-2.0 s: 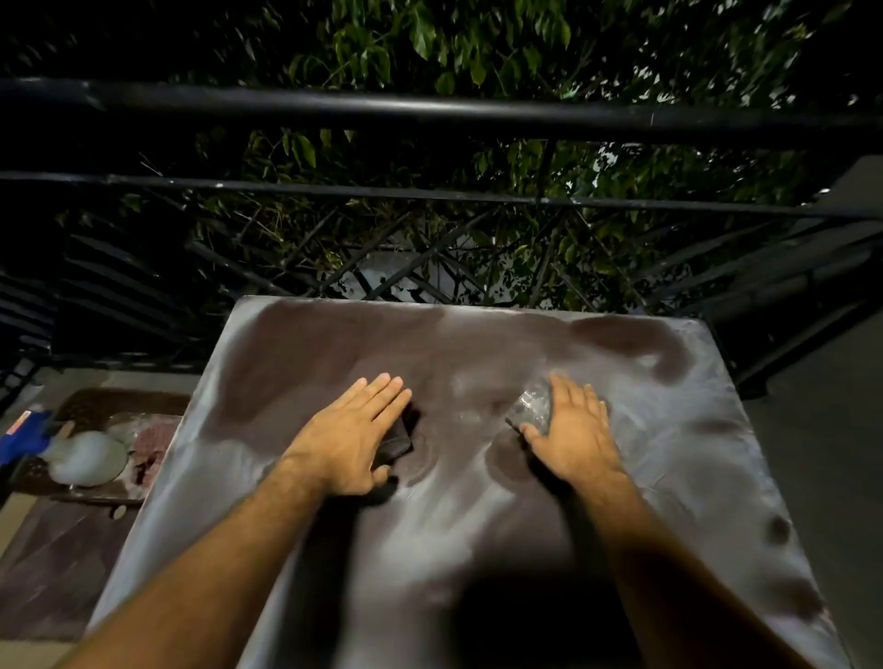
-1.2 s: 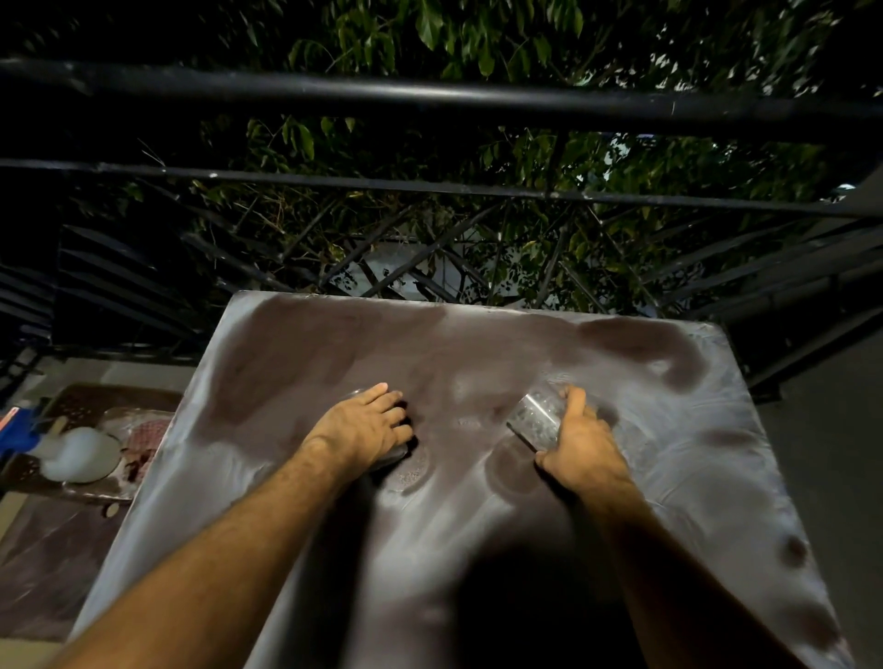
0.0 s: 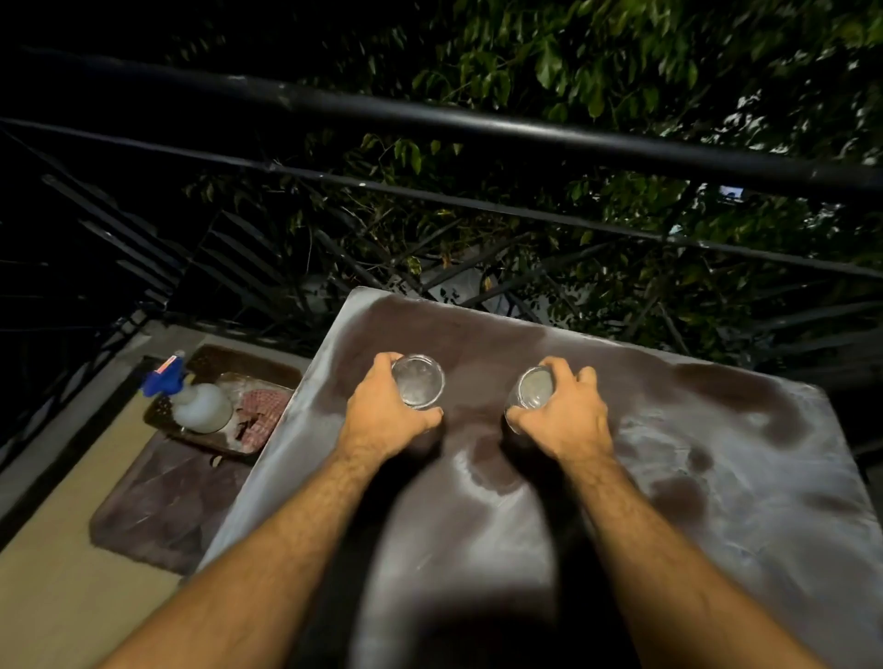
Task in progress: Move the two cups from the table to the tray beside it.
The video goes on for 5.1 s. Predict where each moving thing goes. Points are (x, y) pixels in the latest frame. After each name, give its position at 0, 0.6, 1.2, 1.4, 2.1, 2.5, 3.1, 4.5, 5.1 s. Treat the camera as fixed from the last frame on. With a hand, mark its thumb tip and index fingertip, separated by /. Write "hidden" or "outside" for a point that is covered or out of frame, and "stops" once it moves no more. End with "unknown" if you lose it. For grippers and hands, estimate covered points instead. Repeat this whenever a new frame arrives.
clear glass cup: (417, 383) (230, 385) (70, 426) (63, 441) (102, 462) (114, 473) (131, 487) stops
clear glass cup: (534, 392) (360, 390) (189, 408) (172, 422) (162, 465) (171, 493) (187, 495) (200, 490) (200, 490)
left hand: (444, 411)/(401, 359) (261, 409)/(225, 367) (105, 442)/(63, 407) (96, 460)/(59, 421) (124, 474)/(117, 459) unknown
right hand: (510, 411)/(541, 364) (337, 413)/(372, 363) (160, 433)/(208, 377) (148, 448)/(191, 390) (137, 490)/(177, 434) (154, 513)/(190, 460) (170, 514)/(205, 465) (216, 413)/(251, 382) (237, 428)/(259, 390)

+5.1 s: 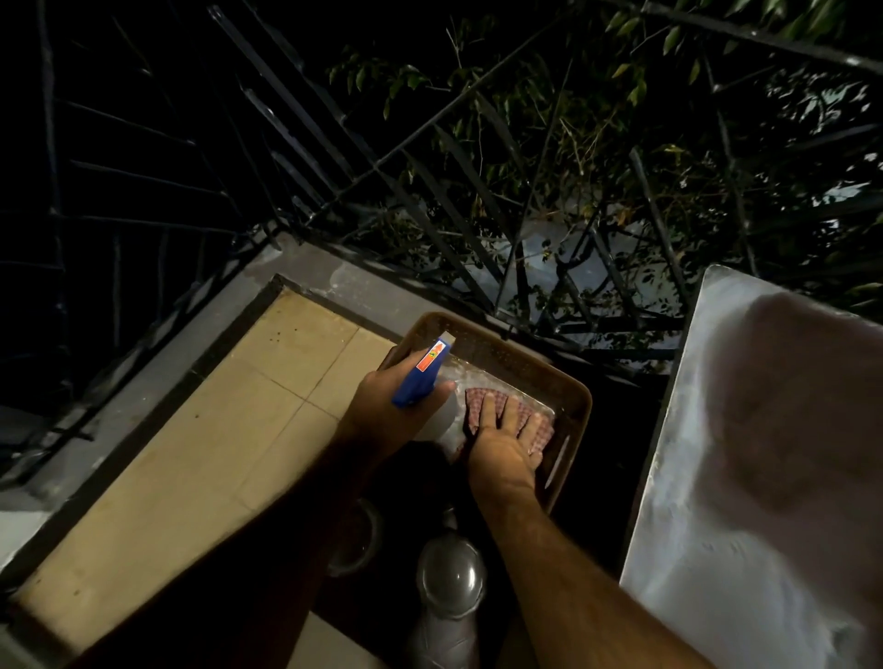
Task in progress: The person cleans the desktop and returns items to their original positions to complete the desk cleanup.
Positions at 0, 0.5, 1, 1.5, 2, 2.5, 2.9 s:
spray bottle with blue nozzle: (428, 400) (428, 388) (584, 446) outside hidden hidden hidden
red checkered cloth: (508, 421) (533, 378) (841, 352) outside hidden hidden hidden
left hand: (446, 388)/(432, 371) (445, 361)/(449, 337) (647, 378)/(700, 312) outside unknown
right hand: (461, 446)/(491, 392) (515, 414)/(530, 361) (751, 404)/(771, 307) outside outside unknown

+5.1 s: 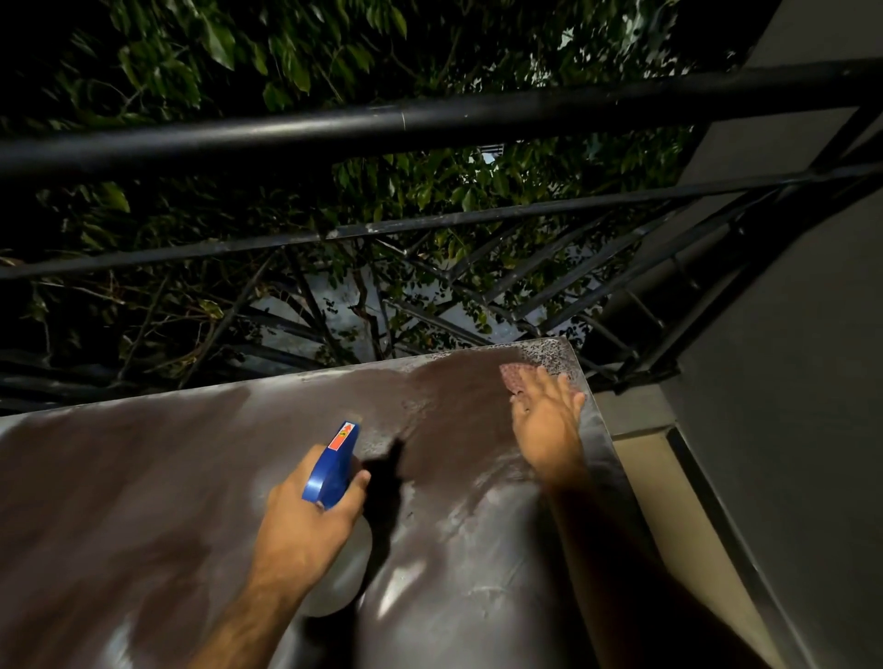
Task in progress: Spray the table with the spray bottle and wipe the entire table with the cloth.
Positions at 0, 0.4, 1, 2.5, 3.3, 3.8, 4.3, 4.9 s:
spray bottle with blue nozzle: (330, 528) (334, 523) (352, 512) (257, 563) (89, 596) (12, 592) outside outside
red checkered cloth: (528, 381) (429, 484) (461, 398) (469, 379) (327, 396) (375, 384) (260, 406) (232, 418)
left hand: (367, 477)/(354, 478) (372, 474)/(360, 493) (380, 483)/(374, 476) (300, 472)/(286, 506) (153, 494)/(123, 534) (77, 499)/(26, 537) (42, 504)/(8, 544) outside
right hand: (518, 397)/(529, 361) (401, 553)/(391, 506) (465, 418)/(458, 375) (456, 396)/(461, 364) (307, 419)/(308, 386) (365, 399)/(382, 365) (280, 415)/(263, 377) (253, 434)/(244, 391)

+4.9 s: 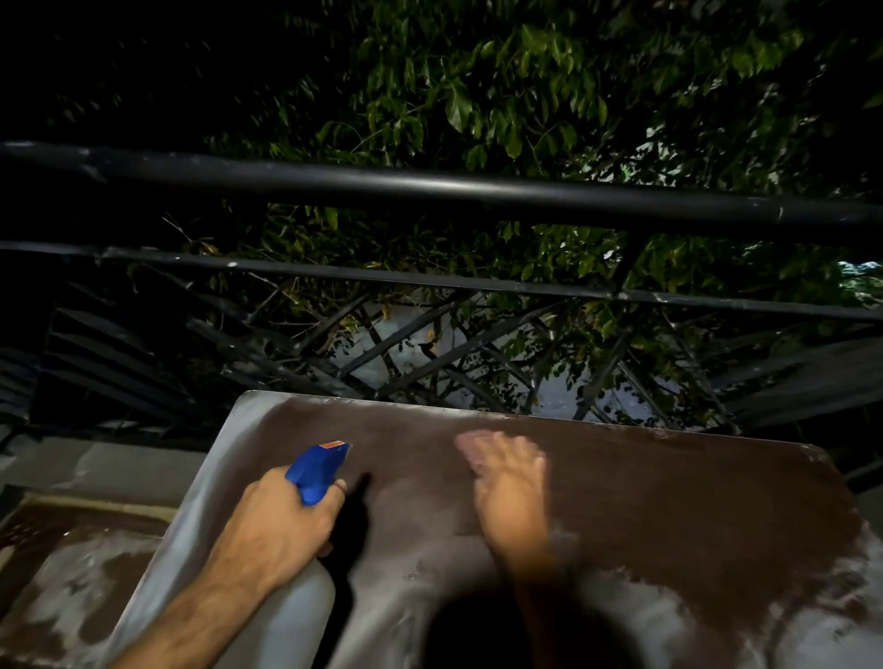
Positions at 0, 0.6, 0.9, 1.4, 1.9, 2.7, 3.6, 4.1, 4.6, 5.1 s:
spray bottle with blue nozzle: (292, 574) (254, 598) (225, 579) (194, 593) (108, 605) (68, 611) (50, 591) (33, 589) (26, 616) outside
red checkered cloth: (487, 447) (507, 433) (346, 455) (317, 439) (286, 432) (222, 459) (186, 503) (295, 421) (352, 407) (360, 470)
left hand: (338, 474)/(320, 509) (307, 496)/(282, 538) (278, 482)/(265, 509) (242, 488)/(230, 519) (163, 497)/(141, 534) (126, 505)/(111, 534) (102, 500)/(91, 534) (91, 507)/(61, 528) (97, 529)/(57, 552) (20, 654)/outside
right hand: (507, 469)/(502, 424) (486, 446)/(501, 411) (351, 475)/(335, 433) (314, 464)/(302, 422) (285, 454)/(285, 411) (227, 478)/(213, 444) (164, 541)/(169, 491) (301, 432)/(297, 395) (344, 427)/(346, 389) (356, 490)/(356, 451)

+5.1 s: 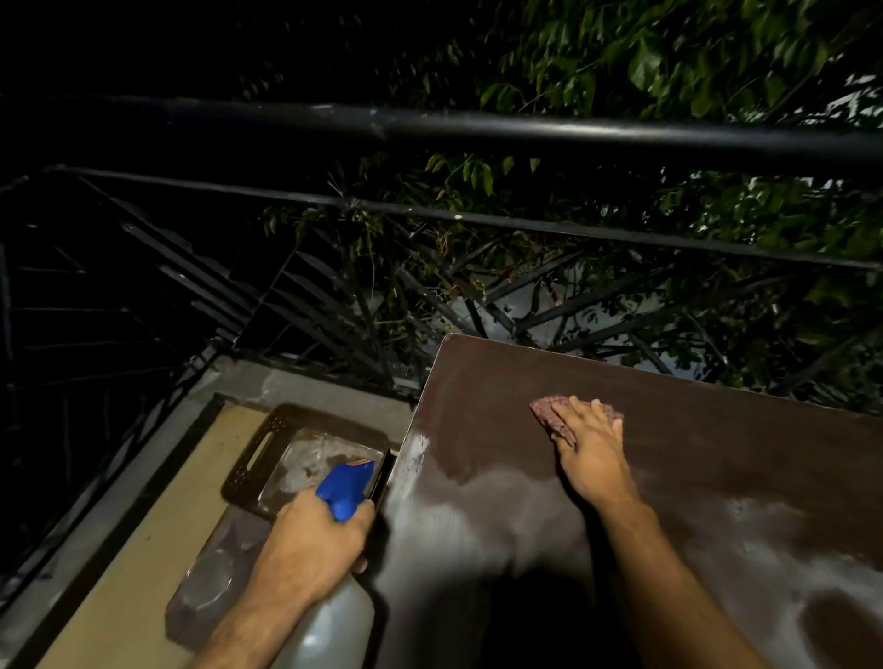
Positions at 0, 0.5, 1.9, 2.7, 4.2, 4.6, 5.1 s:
spray bottle with blue nozzle: (333, 585) (378, 610) outside outside outside outside outside
red checkered cloth: (566, 415) (497, 474) (410, 443) (374, 558) outside (341, 641) outside
left hand: (370, 498)/(353, 537) (410, 518)/(392, 559) (314, 594)/(306, 619) (288, 663)/outside outside outside outside
right hand: (563, 432)/(561, 397) (504, 492)/(488, 447) (411, 466)/(398, 429) (391, 557)/(356, 530) outside/(320, 659) outside/(321, 631) outside

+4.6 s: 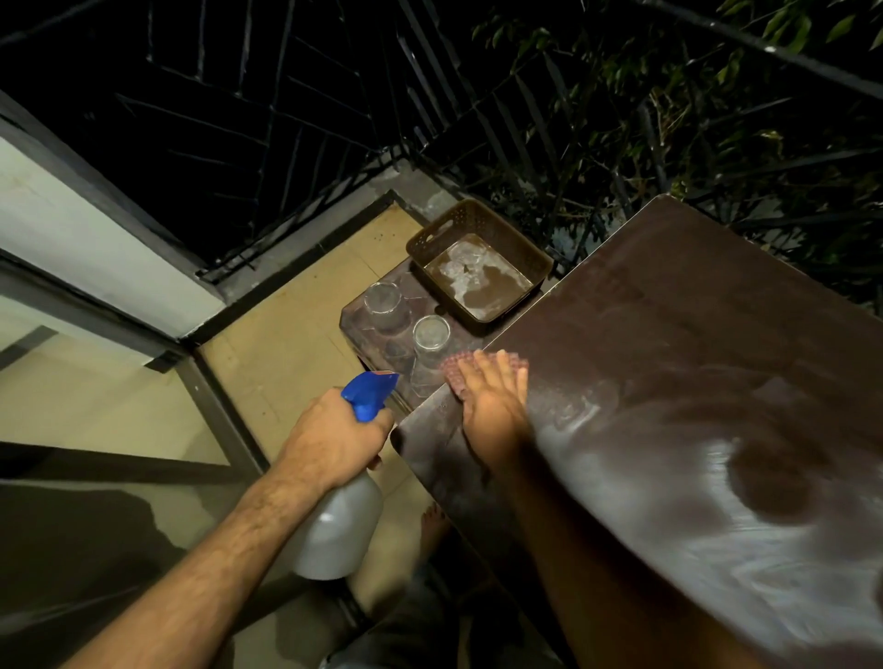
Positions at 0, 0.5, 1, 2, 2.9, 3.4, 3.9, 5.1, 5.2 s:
spray bottle with blue nozzle: (346, 483) (365, 475) (384, 479) (461, 481) (512, 480) (527, 471) (531, 469) (639, 447) (647, 446)
red checkered cloth: (476, 370) (449, 410) (432, 453) (577, 382) (587, 431) (699, 390) (589, 488) (792, 391) (726, 420)
left hand: (384, 412)/(380, 427) (409, 407)/(397, 422) (432, 409)/(412, 424) (511, 413)/(494, 428) (581, 413)/(555, 429) (603, 417)/(570, 427) (599, 415)/(570, 428) (722, 404)/(684, 409) (730, 403)/(694, 410)
right hand: (464, 393)/(463, 358) (444, 439)/(440, 411) (423, 464)/(428, 441) (584, 410)/(571, 365) (581, 475)/(565, 451) (699, 420)/(699, 369) (604, 489)/(604, 451) (772, 416)/(782, 372) (709, 447)/(704, 404)

